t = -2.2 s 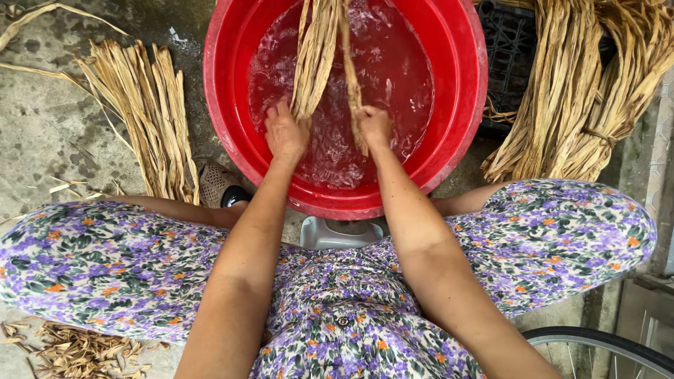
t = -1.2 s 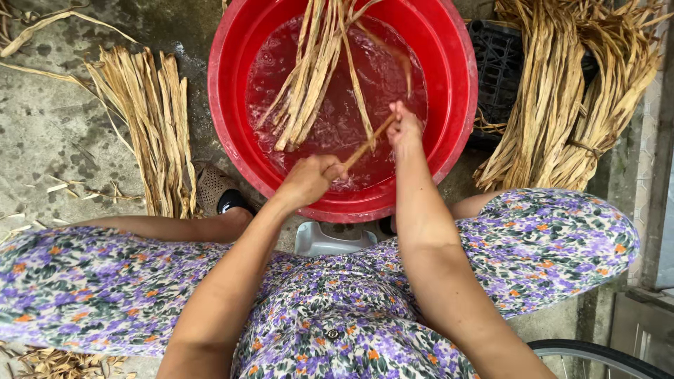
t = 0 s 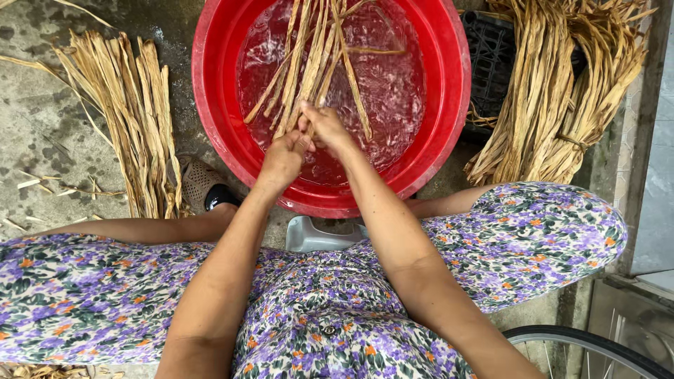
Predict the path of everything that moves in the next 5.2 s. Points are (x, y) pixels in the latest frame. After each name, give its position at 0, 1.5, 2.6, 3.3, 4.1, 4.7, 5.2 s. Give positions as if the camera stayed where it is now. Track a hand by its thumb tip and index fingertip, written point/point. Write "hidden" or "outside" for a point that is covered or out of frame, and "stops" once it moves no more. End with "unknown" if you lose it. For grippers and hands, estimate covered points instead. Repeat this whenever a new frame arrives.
bunch of wet tan plant stalks: (314, 61) (303, 70) (302, 75) (299, 78) (288, 69) (287, 76) (303, 103)
left hand: (305, 137)/(311, 149) (305, 131)/(304, 125) (306, 159)/(313, 169) (294, 148)/(303, 158) (277, 112)/(286, 111) (292, 140)/(290, 144) (296, 149)/(303, 158)
right hand: (304, 97)/(300, 119) (320, 114)/(318, 114) (340, 102)/(341, 100) (310, 100)/(307, 116) (328, 117)/(326, 120) (295, 123)/(292, 125) (348, 78)/(336, 94)

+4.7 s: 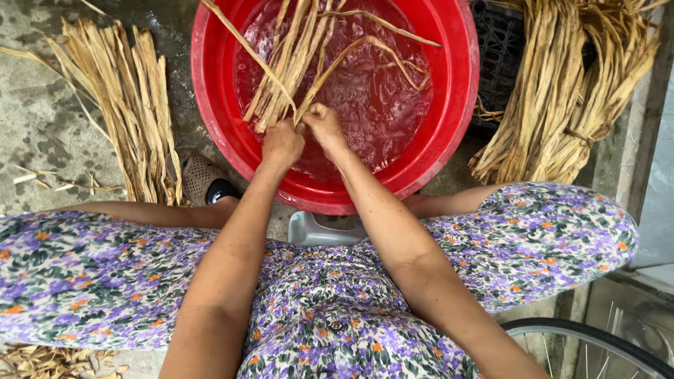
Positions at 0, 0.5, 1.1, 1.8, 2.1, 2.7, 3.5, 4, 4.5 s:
bunch of wet tan plant stalks: (297, 63) (313, 90) (217, 35) (311, 55) (307, 58) (326, 80) (147, 37) (45, 72) (25, 22)
left hand: (301, 129)/(298, 133) (307, 137)/(314, 146) (232, 72)/(250, 76) (319, 120)/(324, 113) (305, 117)/(311, 119) (308, 141)/(315, 144) (172, 67)/(186, 55) (5, 56)/outside (66, 40)/(74, 25)
right hand: (304, 111)/(301, 113) (359, 66)/(346, 82) (391, 48)/(375, 47) (355, 108)/(354, 108) (316, 86)/(309, 91) (392, 65)/(375, 68) (384, 54)/(368, 55) (318, 86)/(316, 87) (304, 88)/(305, 90)

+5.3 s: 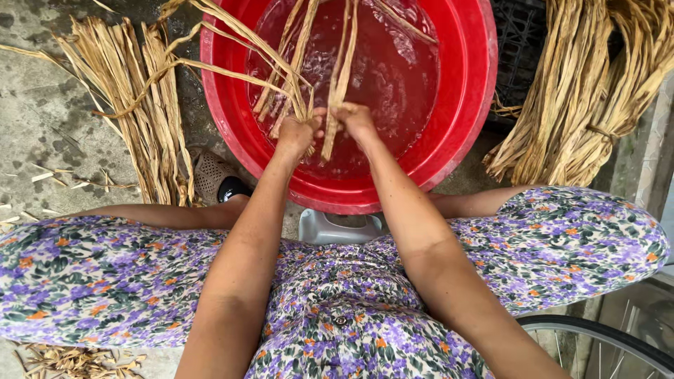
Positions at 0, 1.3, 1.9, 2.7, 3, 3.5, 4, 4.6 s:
bunch of wet tan plant stalks: (279, 65) (278, 70) (243, 73) (289, 75) (302, 85) (294, 83) (171, 59) (239, 62)
left hand: (320, 121)/(324, 120) (317, 131)/(319, 130) (276, 93)/(285, 91) (314, 120)/(317, 120) (329, 146)/(337, 141) (324, 130)/(329, 138) (222, 67)/(228, 53) (275, 90)/(281, 93)
right hand: (338, 110)/(334, 109) (320, 90)/(314, 107) (384, 61)/(366, 63) (313, 101)/(311, 101) (345, 96)/(340, 97) (331, 94)/(322, 97) (429, 18)/(404, 24) (339, 100)/(337, 100)

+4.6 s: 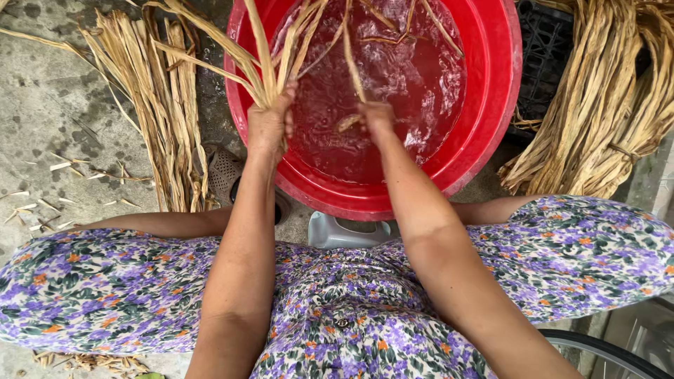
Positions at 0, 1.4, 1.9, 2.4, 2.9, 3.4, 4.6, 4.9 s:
bunch of wet tan plant stalks: (258, 63) (314, 102) (326, 103) (325, 105) (262, 84) (313, 88) (156, 94) (149, 82)
left hand: (292, 93)/(297, 95) (324, 149)/(325, 151) (333, 152)/(329, 157) (345, 147)/(347, 154) (300, 101)/(301, 93) (335, 135)/(336, 131) (208, 112)/(202, 95) (195, 94)/(203, 76)
right hand: (354, 103)/(352, 103) (404, 85)/(395, 83) (423, 85)/(408, 89) (365, 97)/(356, 103) (338, 85)/(329, 88) (341, 122)/(333, 127) (338, 77)/(344, 72) (331, 82)/(329, 77)

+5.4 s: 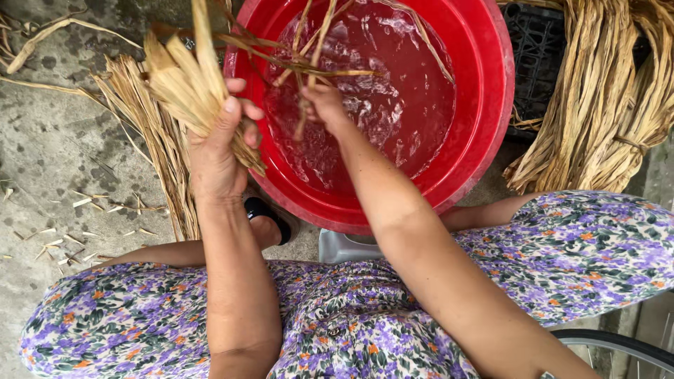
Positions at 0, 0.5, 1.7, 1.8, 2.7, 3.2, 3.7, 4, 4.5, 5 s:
bunch of wet tan plant stalks: (190, 84) (103, 104) (300, 106) (300, 112) (139, 94) (192, 77) (280, 95) (285, 101) (284, 102) (292, 99)
left hand: (230, 100)/(231, 84) (186, 108)/(185, 100) (336, 158)/(332, 169) (339, 161)/(337, 171) (190, 113)/(190, 96) (244, 94)/(254, 88) (321, 145)/(315, 137) (334, 151)/(330, 140) (322, 136)/(326, 131) (328, 146)/(331, 147)
right hand: (303, 86)/(301, 91) (369, 125)/(365, 130) (347, 101)/(341, 112) (355, 104)/(346, 119) (293, 78)/(303, 72) (309, 86)/(303, 92) (350, 105)/(340, 107) (364, 97)/(351, 97) (330, 129)/(324, 122) (325, 124)/(319, 138)

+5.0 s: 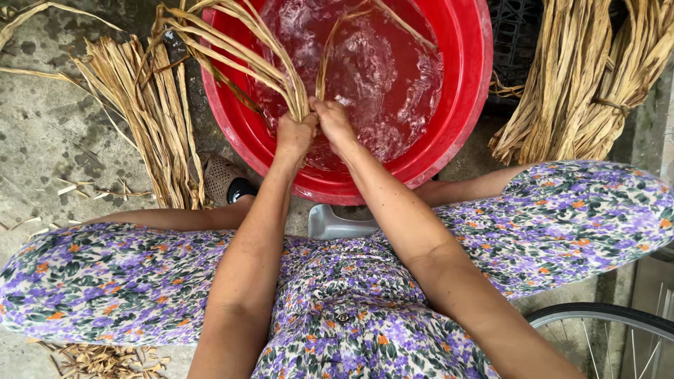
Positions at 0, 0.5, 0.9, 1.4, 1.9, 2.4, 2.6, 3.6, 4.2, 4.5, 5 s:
bunch of wet tan plant stalks: (276, 68) (255, 82) (275, 81) (262, 79) (348, 76) (339, 75) (326, 82) (352, 56) (334, 58) (344, 51) (334, 62)
left hand: (314, 115)/(317, 116) (290, 137)/(296, 138) (315, 134)/(319, 146) (290, 121)/(301, 130) (347, 149)/(338, 131) (341, 124)/(325, 132) (321, 104)/(329, 106) (302, 110)/(304, 113) (327, 114)/(329, 135) (340, 131)/(330, 152) (243, 134)/(241, 129)
right hand: (311, 95)/(306, 111) (427, 39)/(402, 52) (305, 100)/(294, 105) (404, 42)/(369, 56) (366, 99)/(364, 104) (332, 149)/(329, 150) (350, 172)/(350, 171) (369, 108)/(369, 114) (318, 116)/(316, 126) (338, 75)/(331, 73) (485, 1)/(450, 13)

